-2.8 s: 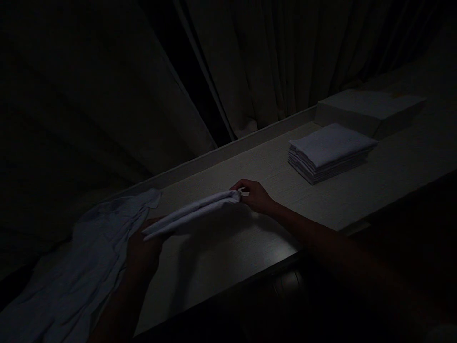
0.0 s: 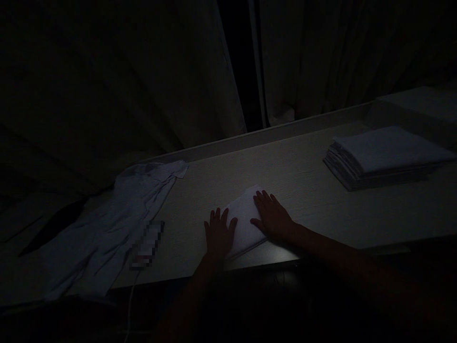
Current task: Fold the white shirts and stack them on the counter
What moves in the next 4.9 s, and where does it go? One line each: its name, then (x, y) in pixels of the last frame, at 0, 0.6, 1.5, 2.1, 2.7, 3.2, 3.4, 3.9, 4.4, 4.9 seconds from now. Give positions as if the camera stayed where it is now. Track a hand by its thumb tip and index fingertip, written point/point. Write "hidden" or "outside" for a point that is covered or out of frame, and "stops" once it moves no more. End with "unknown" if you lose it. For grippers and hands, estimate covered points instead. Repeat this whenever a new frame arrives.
left hand: (234, 221)/(228, 211) (252, 233)/(243, 214) (240, 219)/(231, 208) (238, 223)/(234, 213) (237, 237)/(232, 220) (238, 236)/(232, 220) (238, 237)/(232, 220) (239, 233)/(228, 217) (244, 234)/(230, 213) (241, 229)/(230, 214)
right hand: (253, 220)/(254, 199) (253, 207)/(260, 197) (265, 222)/(264, 207) (279, 244)/(275, 224) (286, 236)/(280, 219) (287, 238)/(281, 220) (262, 237)/(260, 214) (253, 232)/(255, 208) (244, 213)/(252, 193) (244, 213)/(251, 194)

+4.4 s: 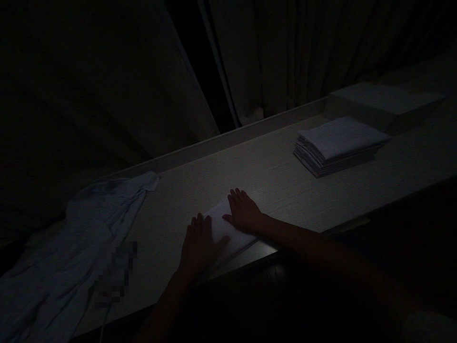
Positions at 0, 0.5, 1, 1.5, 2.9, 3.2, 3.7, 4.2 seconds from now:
folded white shirt: (223, 229) (226, 230) (224, 231) (224, 235) (321, 168) (354, 100) (347, 121) (336, 131)
left hand: (226, 238)/(210, 219) (223, 234)/(210, 220) (223, 234)/(209, 221) (214, 276)/(205, 257) (291, 201)/(286, 188) (342, 129)/(333, 124) (330, 139)/(321, 141) unknown
right hand: (223, 217)/(229, 195) (223, 217)/(230, 196) (228, 240)/(224, 219) (247, 232)/(242, 218) (387, 168)/(367, 159) (396, 105)/(398, 102) (376, 118)/(385, 116) (378, 122)/(380, 121)

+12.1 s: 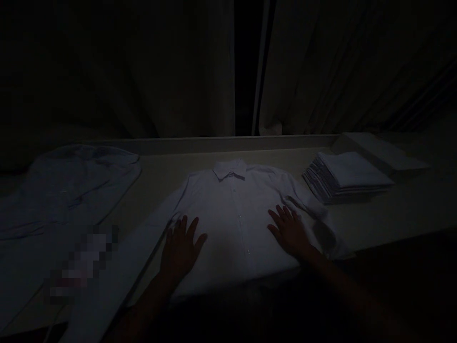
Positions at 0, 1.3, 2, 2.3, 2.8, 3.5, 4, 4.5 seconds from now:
white collared long-sleeve shirt: (236, 232) (234, 225) (231, 234) (232, 237) (238, 241) stops
left hand: (204, 238)/(197, 221) (206, 214)/(199, 213) (220, 228)/(213, 233) (226, 231)/(224, 218) (226, 230)/(221, 214) (214, 219)/(216, 218) (220, 211)/(219, 211) (210, 210)/(207, 200)
right hand: (271, 228)/(270, 212) (251, 212)/(251, 210) (244, 213)/(249, 220) (239, 225)/(243, 214) (257, 214)/(262, 200) (250, 212)/(248, 206) (249, 209)/(250, 200) (253, 205)/(251, 199)

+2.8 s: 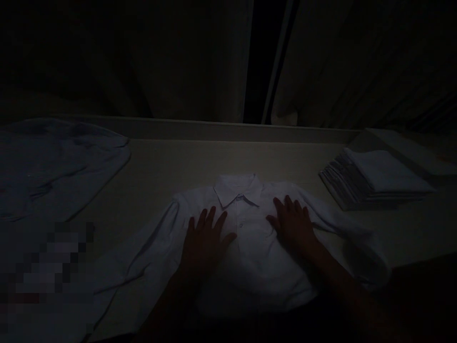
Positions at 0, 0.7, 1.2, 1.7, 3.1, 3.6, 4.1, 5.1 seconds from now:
left hand: (233, 235)/(226, 214) (218, 220)/(220, 218) (226, 211)/(224, 210) (214, 209)/(210, 196) (216, 201)/(216, 197) (212, 200)/(213, 199) unknown
right hand: (271, 216)/(276, 200) (262, 214)/(259, 206) (262, 210)/(263, 199) (268, 206)/(264, 198) (262, 196)/(260, 191) (262, 189)/(263, 190) (267, 186)/(266, 184) (260, 191)/(261, 194)

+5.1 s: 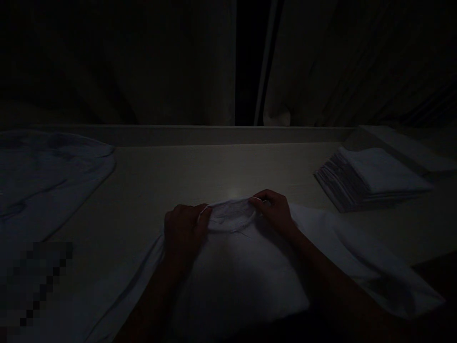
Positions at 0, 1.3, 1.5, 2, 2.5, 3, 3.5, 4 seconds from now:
white collared long-sleeve shirt: (239, 267) (238, 263) (238, 263) (240, 258) (239, 262) stops
left hand: (210, 211)/(210, 207) (194, 213)/(193, 210) (195, 214)/(191, 215) (188, 207)/(189, 205) (200, 210)/(197, 207) (236, 228)/(230, 223) (234, 229)/(230, 224) (214, 218)/(207, 204)
right hand: (253, 200)/(254, 202) (264, 199)/(262, 197) (264, 203)/(260, 197) (270, 193)/(267, 191) (265, 201)/(260, 191) (241, 221)/(240, 214) (238, 217)/(241, 216) (250, 210)/(249, 205)

